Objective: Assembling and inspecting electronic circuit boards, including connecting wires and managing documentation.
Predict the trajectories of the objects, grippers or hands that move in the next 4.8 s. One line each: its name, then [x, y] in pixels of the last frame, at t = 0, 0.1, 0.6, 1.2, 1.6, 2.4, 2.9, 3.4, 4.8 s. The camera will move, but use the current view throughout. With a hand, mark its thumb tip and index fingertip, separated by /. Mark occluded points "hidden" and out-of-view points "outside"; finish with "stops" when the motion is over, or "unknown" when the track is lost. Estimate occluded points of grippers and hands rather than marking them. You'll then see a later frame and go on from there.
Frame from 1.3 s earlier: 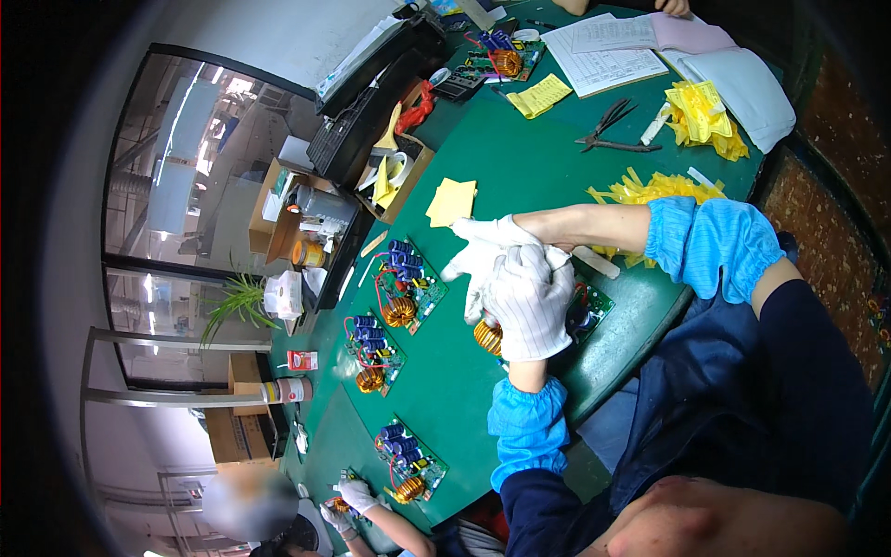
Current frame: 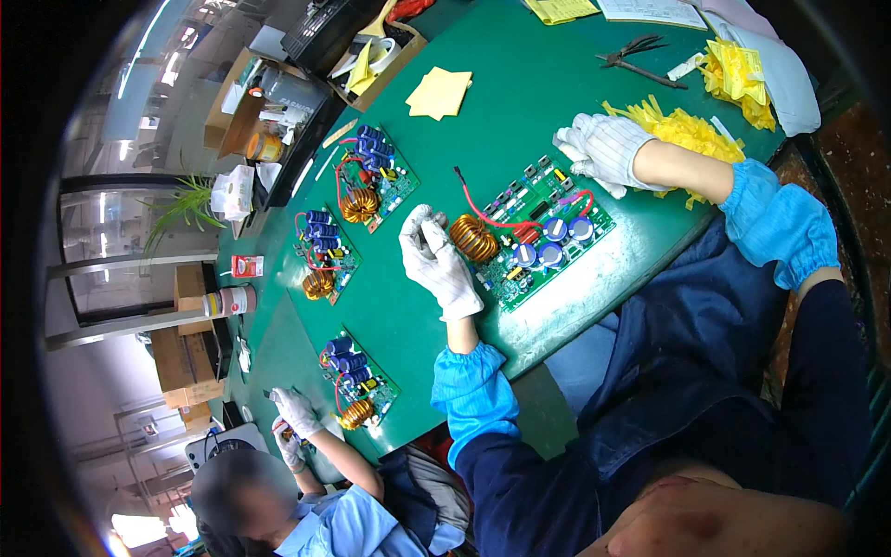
green circuit board with capacitors and coil: [533, 231] [533, 231] [544, 235] [549, 233] [553, 237] [537, 242] [531, 245] [537, 246] [551, 243]
small flat metal blade: hidden hidden [558, 142] [567, 123] [569, 121] [562, 128] [561, 129] [560, 134] [550, 131]
left hand: [424, 223]/[421, 211] [422, 225]/[419, 212] [488, 220]/[478, 209] [487, 216]/[481, 207] [486, 216]/[478, 206] [464, 207]/[463, 204] [464, 206]/[464, 205] [478, 224]/[478, 217] [485, 229]/[480, 218]
right hand: [578, 164]/[566, 138] [580, 167]/[565, 142] [583, 157]/[568, 138] [581, 135]/[567, 119] [575, 134]/[569, 130] [569, 146]/[550, 134] [565, 147]/[562, 143] [563, 145]/[556, 145] [553, 139]/[558, 149]

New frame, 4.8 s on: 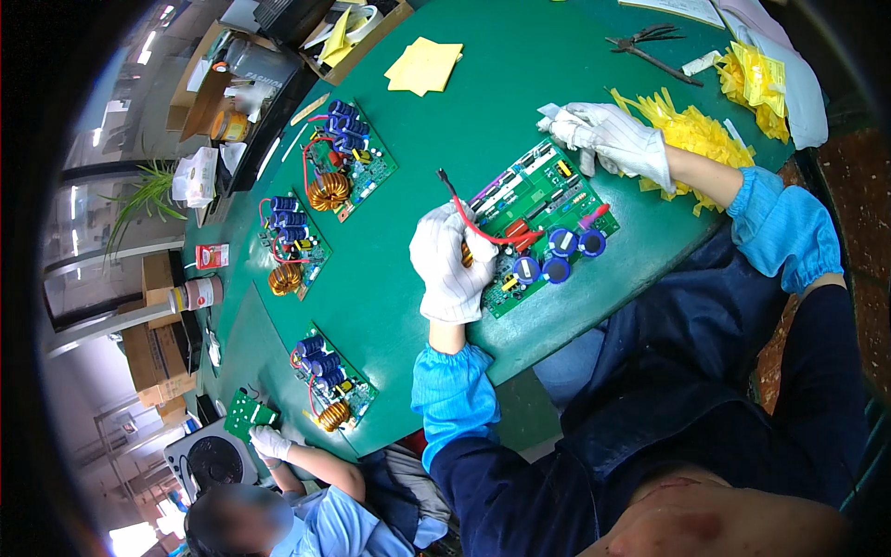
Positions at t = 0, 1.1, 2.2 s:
green circuit board with capacitors and coil: [537, 230] [536, 248] [552, 256]
small flat metal blade: [554, 114] [569, 138] [574, 147]
left hand: [477, 223]/[472, 211] [444, 222]/[452, 216] [469, 233]/[474, 230]
right hand: [560, 125]/[561, 135] [594, 155]/[593, 179] [579, 146]/[612, 190]

